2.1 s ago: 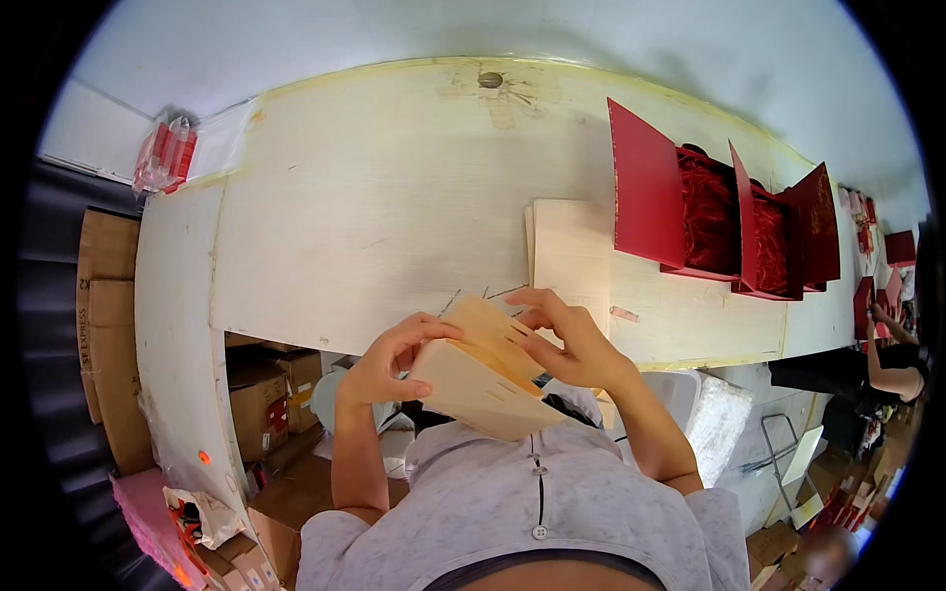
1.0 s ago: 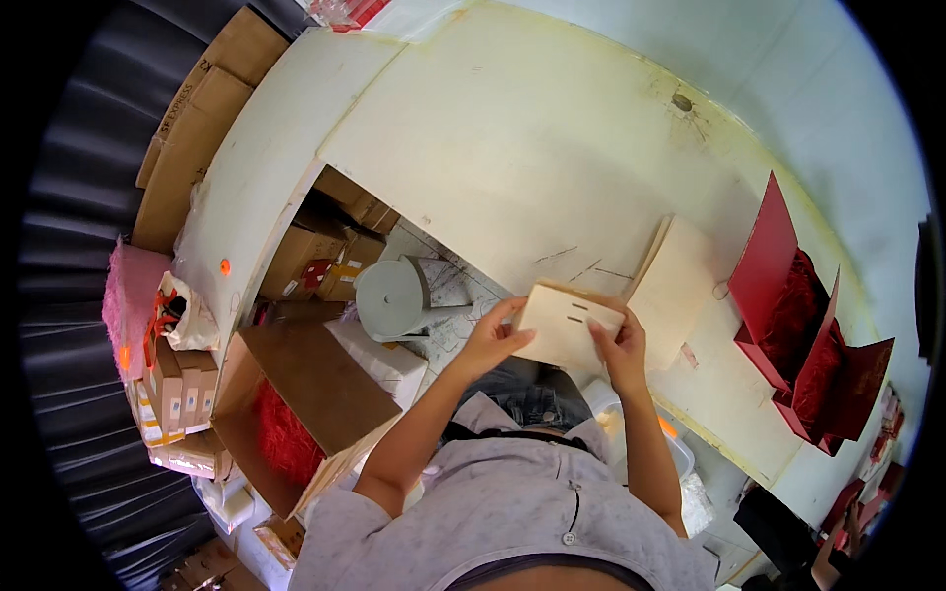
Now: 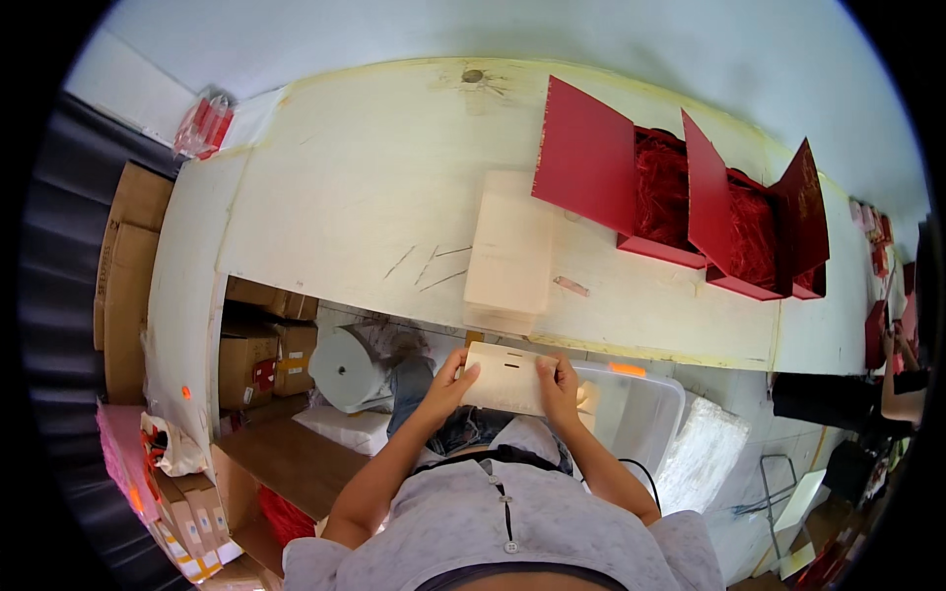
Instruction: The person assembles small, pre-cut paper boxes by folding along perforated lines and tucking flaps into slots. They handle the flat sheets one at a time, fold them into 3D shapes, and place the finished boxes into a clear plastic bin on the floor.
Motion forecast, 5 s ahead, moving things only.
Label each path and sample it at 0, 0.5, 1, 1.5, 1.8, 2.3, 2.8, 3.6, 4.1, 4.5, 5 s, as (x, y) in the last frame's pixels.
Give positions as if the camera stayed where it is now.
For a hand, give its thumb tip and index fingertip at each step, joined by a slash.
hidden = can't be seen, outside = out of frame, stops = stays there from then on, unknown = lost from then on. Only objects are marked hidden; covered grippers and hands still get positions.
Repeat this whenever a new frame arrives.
folded cream paper box: (506, 378) (488, 389) (498, 389) (558, 442) (557, 414) stops
stack of cream paper sheets: (510, 251) (510, 251) (510, 251) (510, 251) (510, 251) (510, 251) (495, 251) (348, 210) stops
pre-cut cream paper sheet: (511, 244) (511, 244) (511, 244) (511, 244) (511, 244) (511, 244) (499, 243) (350, 203) (357, 196) (422, 241) (388, 265)
left hand: (477, 363)/(480, 354) (468, 368)/(470, 370) (481, 358)/(488, 365) (495, 346)/(502, 332) (461, 285)/(476, 257) (481, 305)/(496, 265) (457, 305)/(468, 281) (315, 235)/(319, 230) (326, 222)/(315, 203) (387, 277)/(381, 229) (351, 273)/(422, 253)
right hand: (540, 359)/(536, 364) (531, 374)/(530, 376) (546, 389)/(533, 391) (585, 461)/(570, 462) (560, 470)/(570, 478) (557, 368)/(569, 364) (500, 298)/(531, 291) (347, 267)/(355, 242) (378, 250)/(381, 228) (415, 286)/(431, 262) (385, 313)/(394, 277)

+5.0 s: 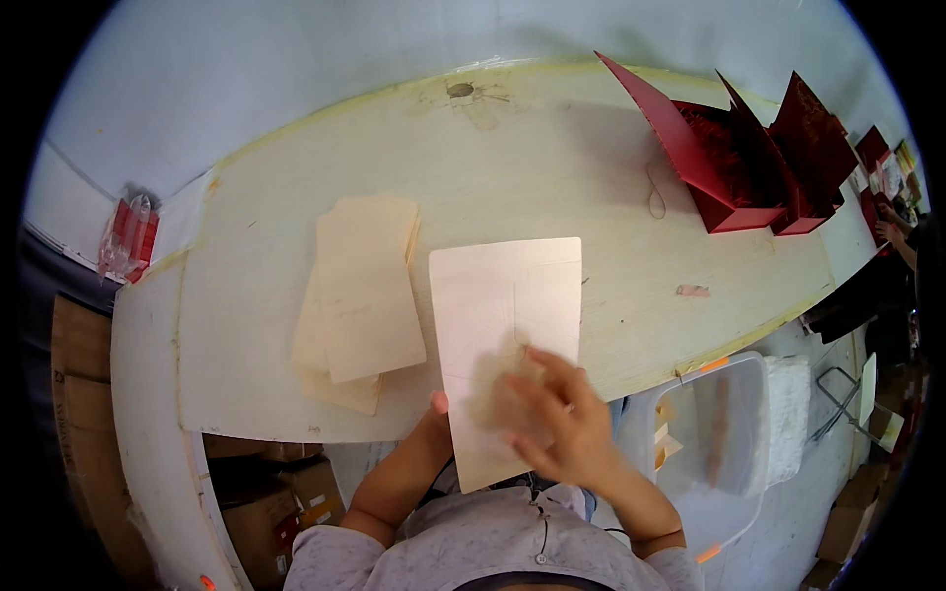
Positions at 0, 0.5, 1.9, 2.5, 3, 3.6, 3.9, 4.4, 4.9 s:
pre-cut cream paper sheet: (506, 355) (548, 333) (533, 355) (503, 391) (493, 393) (494, 381) stops
left hand: (450, 394)/(536, 317) (491, 351)/(521, 338) (527, 346)/(502, 298) (508, 375)/(521, 326) (505, 378)/(519, 332) (498, 367)/(509, 316) (499, 370)/(511, 320) stops
right hand: (510, 433)/(517, 372) (548, 359)/(598, 304) (566, 358)/(608, 309) (571, 341)/(552, 282) (560, 346)/(532, 296) (565, 320)/(552, 274) (562, 322)/(541, 287) (560, 322)/(532, 284) (554, 318)/(540, 276)

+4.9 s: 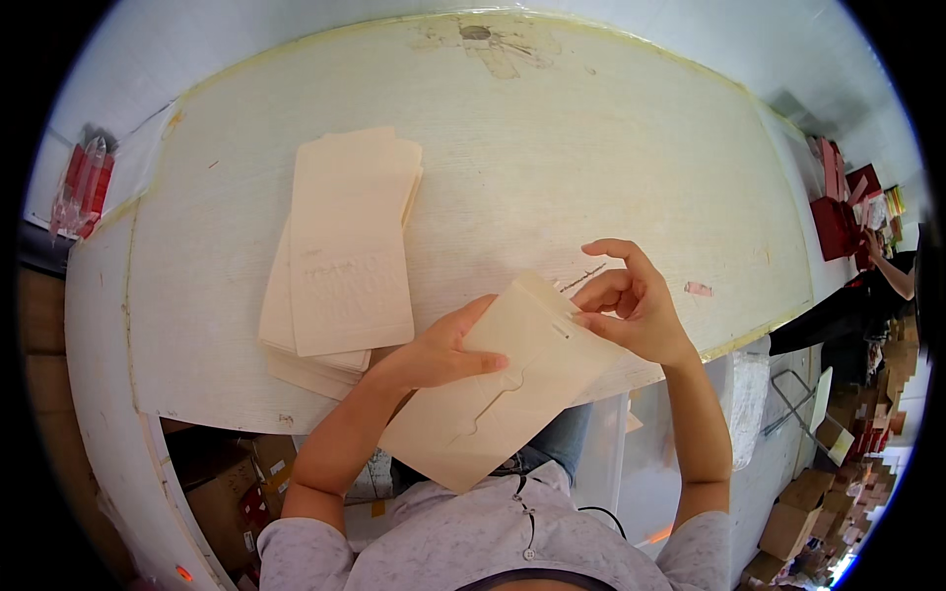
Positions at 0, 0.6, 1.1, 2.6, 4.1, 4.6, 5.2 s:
pre-cut cream paper sheet: (506, 381) (487, 305) (457, 232) (450, 237) (471, 272) (448, 253) (541, 281)
left hand: (512, 363)/(521, 305) (464, 281)/(449, 239) (478, 304)/(490, 279) (477, 309)/(482, 304) (443, 291)/(436, 255) (431, 293)/(431, 261) (517, 352)/(521, 324)
right hand: (582, 311)/(573, 262) (581, 333)/(585, 269) (557, 336)/(583, 287) (528, 338)/(538, 331) (530, 353)/(540, 316) (523, 342)/(526, 329) (594, 350)/(615, 300)

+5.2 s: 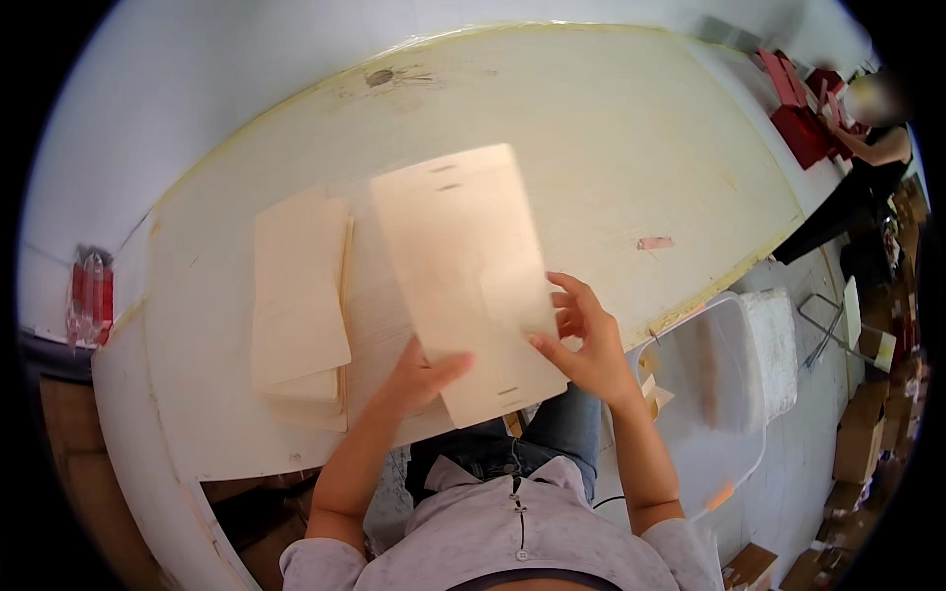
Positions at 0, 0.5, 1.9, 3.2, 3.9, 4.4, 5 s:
pre-cut cream paper sheet: (470, 284) (465, 311) (492, 288) (513, 279) (505, 337) (493, 361) (507, 339)
left hand: (468, 354)/(468, 328) (517, 402)/(517, 353) (483, 296)/(416, 259) (504, 304)/(444, 238) (487, 286)/(506, 258) (461, 280)/(496, 267) (538, 410)/(508, 335)
right hand: (537, 334)/(549, 281) (497, 365)/(536, 283) (528, 337)/(559, 291) (534, 333)/(527, 317) (514, 373)/(507, 323) (493, 364)/(496, 304) (504, 350)/(495, 297)

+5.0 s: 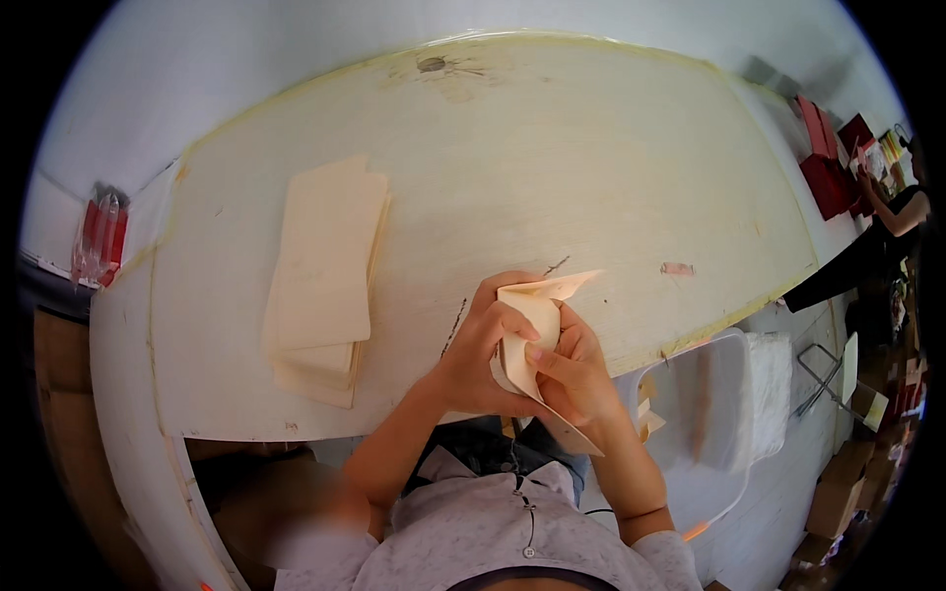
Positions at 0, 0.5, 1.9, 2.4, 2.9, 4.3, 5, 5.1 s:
pre-cut cream paper sheet: (532, 337) (534, 345) (512, 361) (511, 344) (527, 346) (512, 315) stops
left hand: (551, 411)/(536, 333) (555, 407)/(527, 349) (470, 338)/(490, 305) (466, 341)/(486, 296) (462, 322)/(484, 283) (413, 383)/(420, 296) (447, 365)/(424, 308) (445, 365)/(424, 307)
right hand: (529, 347)/(524, 295) (543, 400)/(546, 306) (502, 392)/(503, 357) (499, 380)/(503, 374) (513, 379)/(513, 365) (526, 323)/(527, 307) (521, 344)/(511, 325) (522, 349)/(511, 329)

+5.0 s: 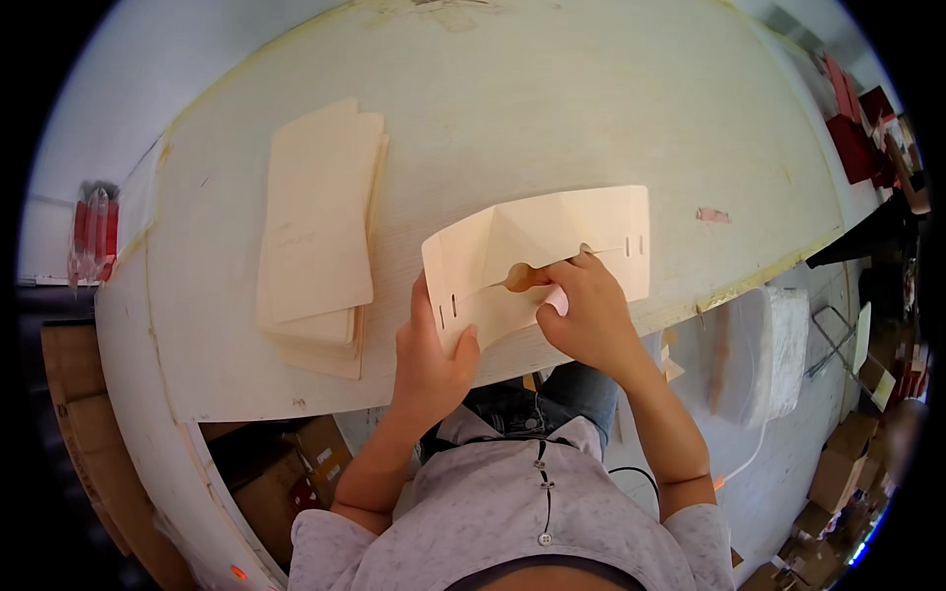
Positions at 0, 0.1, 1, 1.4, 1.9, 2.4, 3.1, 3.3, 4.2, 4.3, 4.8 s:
pre-cut cream paper sheet: (532, 266) (533, 265) (508, 291) (514, 291) (522, 285) (523, 272) (494, 321) (492, 324) (521, 326) (523, 324) (500, 314)
left hand: (465, 327)/(436, 263) (463, 327)/(435, 261) (497, 374)/(438, 211) (497, 270)/(458, 251) (486, 279)/(440, 276) (503, 258)/(449, 274) (547, 232)/(473, 241) (554, 235)/(478, 243) (552, 262)/(485, 264) (541, 262)/(482, 263) (486, 235)/(479, 266)
right hand: (548, 299)/(536, 277) (550, 305)/(537, 281) (506, 357)/(504, 335) (504, 361)/(485, 339) (540, 350)/(520, 300) (555, 336)/(541, 283) (531, 364)/(491, 332) (528, 374)/(487, 333) (558, 350)/(568, 326) (561, 374)/(585, 350) (510, 397)/(529, 360)

